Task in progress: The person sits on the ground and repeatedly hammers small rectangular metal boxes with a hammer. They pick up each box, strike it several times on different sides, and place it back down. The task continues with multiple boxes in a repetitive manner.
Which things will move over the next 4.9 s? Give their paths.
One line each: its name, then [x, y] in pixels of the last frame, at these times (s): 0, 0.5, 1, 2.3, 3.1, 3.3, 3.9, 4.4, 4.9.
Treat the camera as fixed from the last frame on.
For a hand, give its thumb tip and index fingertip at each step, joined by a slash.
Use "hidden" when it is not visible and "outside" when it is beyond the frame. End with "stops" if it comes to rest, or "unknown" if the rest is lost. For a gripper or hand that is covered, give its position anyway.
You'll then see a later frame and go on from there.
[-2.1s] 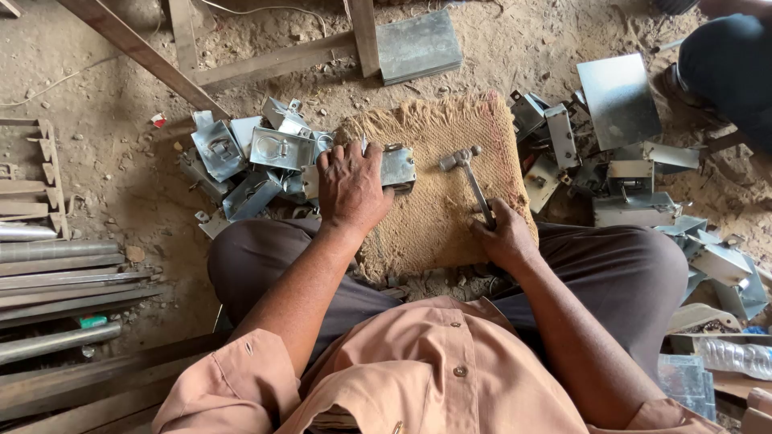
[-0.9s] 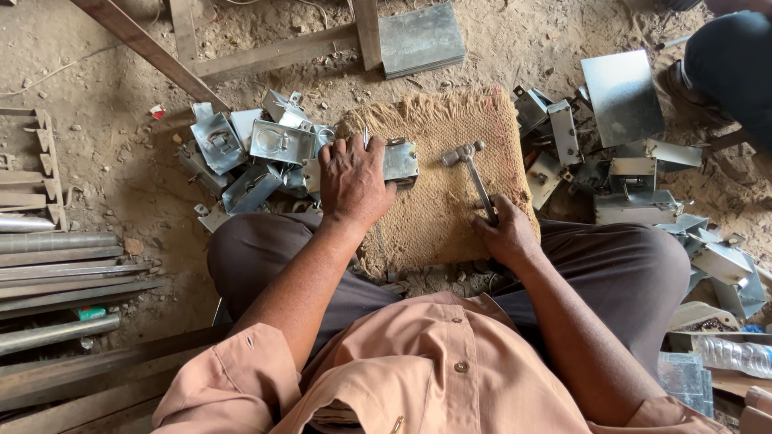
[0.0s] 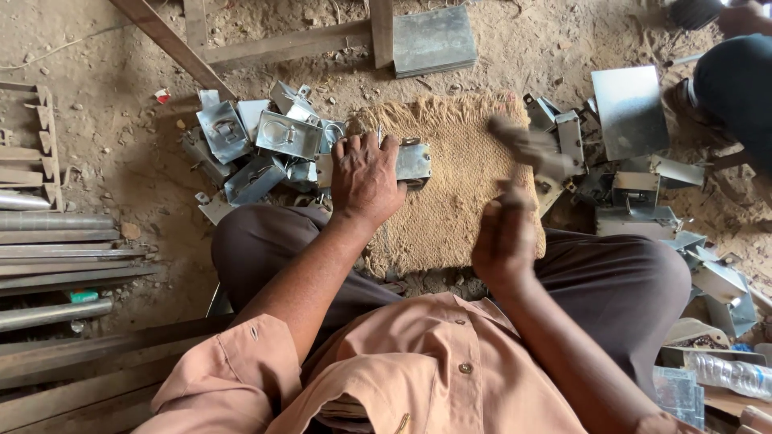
ball-peen hammer: [519, 176] [467, 181] [456, 179] [488, 179] [494, 176] [492, 176] [488, 177] stops
rectangular metal box with ring handle: [376, 165] [375, 167] [378, 160] [392, 146] [397, 144] [396, 145] [391, 147] [389, 143] [385, 155]
left hand: [400, 183]/[388, 131] [397, 182]/[387, 137] [399, 184]/[388, 135] [415, 166]/[399, 120] [419, 164]/[405, 121] [419, 163]/[404, 120] [408, 165]/[399, 125] [411, 167]/[397, 117] [409, 172]/[395, 123]
right hand: [493, 207]/[500, 189] [470, 216]/[467, 194] [466, 218]/[466, 206] [467, 209]/[466, 215] [473, 203]/[475, 211] [470, 204]/[470, 211] [466, 206]/[468, 214] [465, 205]/[462, 220] [464, 213]/[465, 221]

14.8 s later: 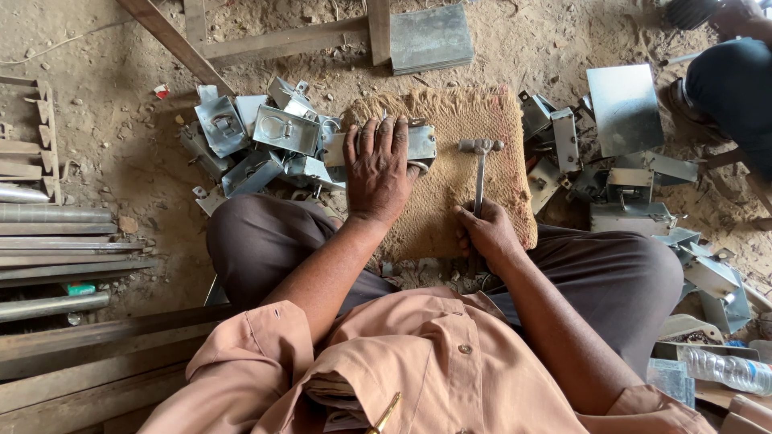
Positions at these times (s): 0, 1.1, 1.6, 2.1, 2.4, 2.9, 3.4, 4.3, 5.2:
ball-peen hammer: [480, 177] [480, 177] [482, 175] [490, 178] [492, 178] [496, 178] [487, 177] [408, 172] [361, 180]
rectangular metal box with ring handle: [380, 147] [381, 147] [381, 147] [389, 151] [388, 155] [377, 154] [326, 137] [333, 135] [338, 130]
left hand: [419, 170]/[399, 116] [420, 169]/[400, 115] [411, 165]/[399, 114] [425, 167]/[411, 119] [430, 134]/[401, 95] [409, 118]/[390, 122] [294, 110]/[295, 141] [341, 136]/[319, 146] [347, 137]/[316, 143]
right hand: [457, 207]/[459, 214] [458, 206]/[460, 213] [458, 206]/[461, 212] [461, 207]/[462, 215] [460, 206]/[461, 214] [459, 205]/[461, 214] [459, 204]/[461, 212] [442, 210]/[442, 184] [438, 212]/[430, 173]

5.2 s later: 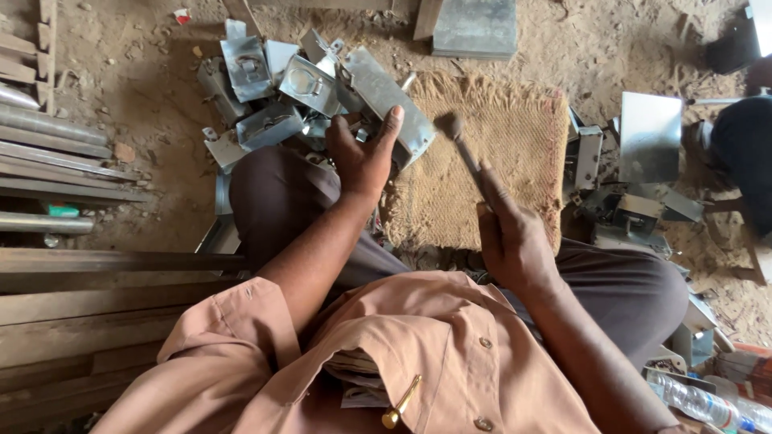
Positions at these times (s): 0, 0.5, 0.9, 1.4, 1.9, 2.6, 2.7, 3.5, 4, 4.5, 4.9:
ball-peen hammer: [468, 159] [481, 155] [452, 178] [463, 192] [485, 188] [499, 183] [499, 183] [499, 183] [488, 190] [596, 159] [515, 153]
rectangular metal box with ring handle: [385, 106] [383, 107] [384, 106] [375, 113] [362, 126] [354, 101] [366, 99] [377, 122] [378, 120] stops
left hand: [396, 115]/[356, 114] [396, 116]/[360, 117] [396, 114]/[359, 117] [380, 114]/[346, 115] [361, 115]/[359, 120] [326, 127]/[343, 110] [339, 135]/[355, 113] [369, 110]/[359, 110] [372, 108]/[361, 108] stops
right hand: [483, 211]/[487, 170] [493, 209]/[500, 169] [468, 223]/[472, 182] [468, 226]/[471, 205] [480, 210]/[490, 197] [400, 151]/[385, 171] [402, 145]/[394, 156] [424, 172]/[443, 127] [482, 217]/[493, 215] [531, 199]/[543, 178] [494, 200]/[504, 166]

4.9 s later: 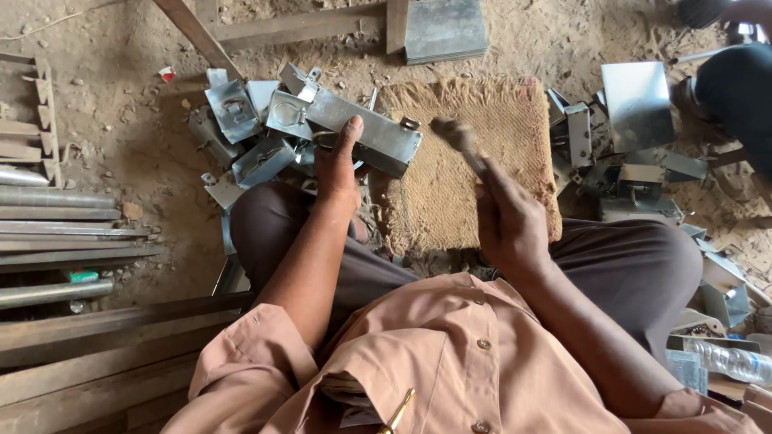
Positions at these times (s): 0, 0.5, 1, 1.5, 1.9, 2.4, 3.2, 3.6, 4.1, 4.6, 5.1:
ball-peen hammer: [474, 159] [477, 155] [483, 157] [484, 152] [478, 161] [475, 169] [444, 158] [458, 155] [449, 163] [482, 152] [452, 173]
left hand: [354, 125]/[338, 124] [345, 125]/[341, 122] [344, 126]/[328, 121] [350, 125]/[331, 120] [351, 128]/[346, 129] [360, 126]/[351, 127] [364, 124]/[356, 122] [364, 125]/[354, 121] [365, 126]/[357, 119] [363, 124]/[357, 120] [360, 130]/[350, 124]
right hand: [483, 194]/[486, 159] [466, 198]/[468, 183] [459, 199]/[458, 192] [458, 197]/[457, 193] [460, 197]/[462, 193] [473, 198]/[468, 193] [472, 190]/[470, 163] [481, 194]/[485, 168] [485, 199]/[486, 180] [501, 193]/[502, 170] [467, 208]/[466, 203]

